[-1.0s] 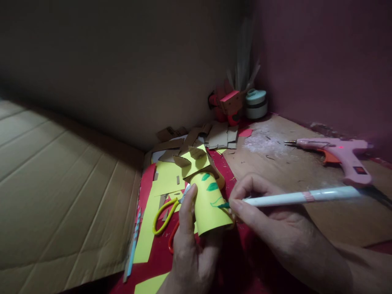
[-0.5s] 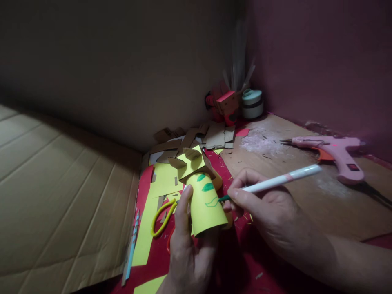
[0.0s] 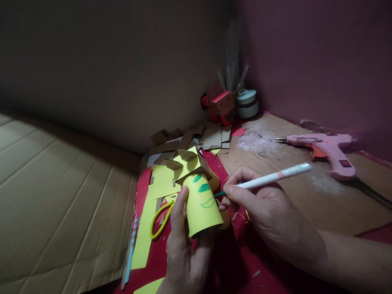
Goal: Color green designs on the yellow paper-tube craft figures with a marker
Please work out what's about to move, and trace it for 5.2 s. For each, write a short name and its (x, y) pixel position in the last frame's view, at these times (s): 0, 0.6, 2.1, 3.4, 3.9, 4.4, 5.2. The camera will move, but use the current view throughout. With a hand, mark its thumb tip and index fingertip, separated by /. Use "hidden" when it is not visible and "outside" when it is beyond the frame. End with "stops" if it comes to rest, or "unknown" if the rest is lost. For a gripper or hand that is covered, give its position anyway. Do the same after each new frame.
white marker with green tip: (265, 180) (266, 190) (265, 182) (265, 191) (267, 190) (269, 187) (265, 190)
right hand: (220, 185)/(227, 196) (212, 197)/(222, 206) (221, 188)/(228, 200) (211, 200)/(220, 210) (214, 197)/(226, 208) (219, 194)/(229, 206) (211, 197)/(222, 207)

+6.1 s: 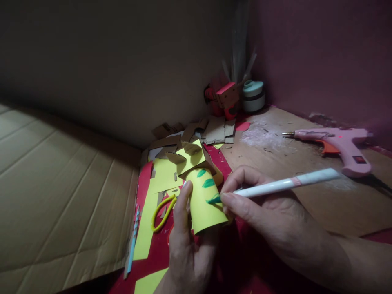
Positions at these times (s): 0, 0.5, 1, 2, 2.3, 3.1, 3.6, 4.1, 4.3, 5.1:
white marker with green tip: (277, 186) (279, 184) (280, 181) (279, 179) (281, 179) (276, 176) (278, 179) (278, 177) (277, 178) (281, 182)
right hand: (217, 192)/(227, 202) (220, 189)/(233, 202) (224, 189)/(235, 202) (225, 184)/(235, 197) (225, 184)/(234, 196) (227, 183)/(235, 196) (225, 184)/(235, 196) (226, 184)/(236, 196) (226, 183)/(235, 195) (223, 188)/(232, 199)

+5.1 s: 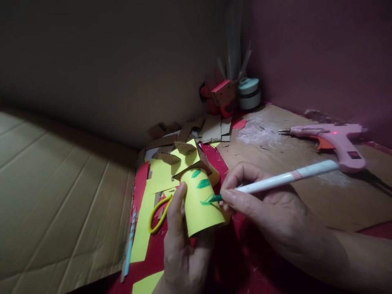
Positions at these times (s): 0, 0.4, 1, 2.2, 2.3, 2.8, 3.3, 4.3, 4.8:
right hand: (217, 188)/(227, 199) (214, 196)/(225, 203) (220, 186)/(229, 197) (219, 186)/(231, 198) (220, 186)/(231, 198) (222, 182)/(229, 195) (218, 187)/(228, 200) (214, 191)/(224, 202) (218, 185)/(229, 197)

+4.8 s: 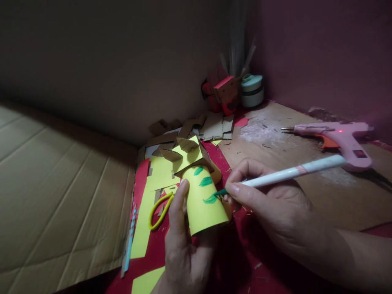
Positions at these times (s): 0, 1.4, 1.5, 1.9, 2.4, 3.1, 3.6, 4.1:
yellow paper-tube animal figure: (199, 186) (199, 187) (199, 186) (199, 186) (199, 186) (196, 186) (193, 185) (189, 184)
white marker with green tip: (281, 176) (282, 178) (282, 179) (282, 179) (281, 179) (272, 173) (273, 175) (272, 184)
left hand: (212, 218)/(186, 180) (214, 219)/(187, 181) (214, 218)/(186, 181) (213, 218)/(185, 181) (214, 218)/(186, 181) (204, 201)/(178, 175) unknown
right hand: (221, 182)/(232, 195) (221, 185)/(232, 197) (220, 186)/(231, 198) (220, 185)/(230, 197) (221, 185)/(230, 197) (228, 182)/(234, 192) (221, 183)/(224, 188) (223, 196)/(229, 207)

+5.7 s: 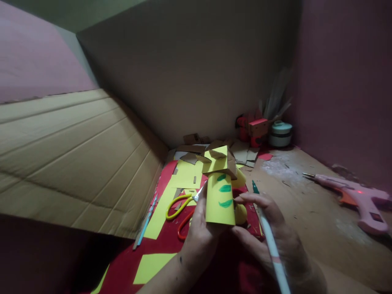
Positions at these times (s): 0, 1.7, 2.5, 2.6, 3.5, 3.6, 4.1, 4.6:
white marker with green tip: (269, 238) (307, 232) (309, 237) (309, 237) (309, 240) (310, 240) (312, 239) (315, 238)
right hand: (237, 220)/(240, 200) (251, 210)/(252, 217) (250, 214)/(252, 224) (250, 214)/(251, 223) (248, 215)/(251, 227) (249, 217)/(251, 228) (251, 216)/(256, 231) (252, 213)/(258, 227)

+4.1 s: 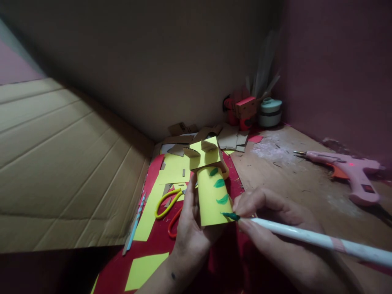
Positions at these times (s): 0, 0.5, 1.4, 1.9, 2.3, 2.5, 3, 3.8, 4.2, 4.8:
white marker with green tip: (307, 236) (310, 232) (314, 228) (313, 248) (307, 247) (305, 246) (305, 247) (308, 244) (311, 234) (314, 219)
left hand: (225, 204)/(193, 172) (232, 208)/(196, 171) (230, 208)/(195, 172) (232, 218)/(194, 172) (232, 222)/(195, 172) (232, 222)/(196, 173) (231, 218)/(194, 172) (234, 219)/(193, 172) (234, 214)/(196, 172) (233, 212)/(197, 172)
right hand: (236, 214)/(243, 230) (238, 209)/(246, 224) (235, 207)/(245, 217) (241, 222)/(250, 232) (235, 222)/(243, 231) (235, 221)/(241, 232) (234, 221)/(240, 232) (237, 223)/(251, 239) (238, 211)/(247, 227) (237, 203)/(253, 217)

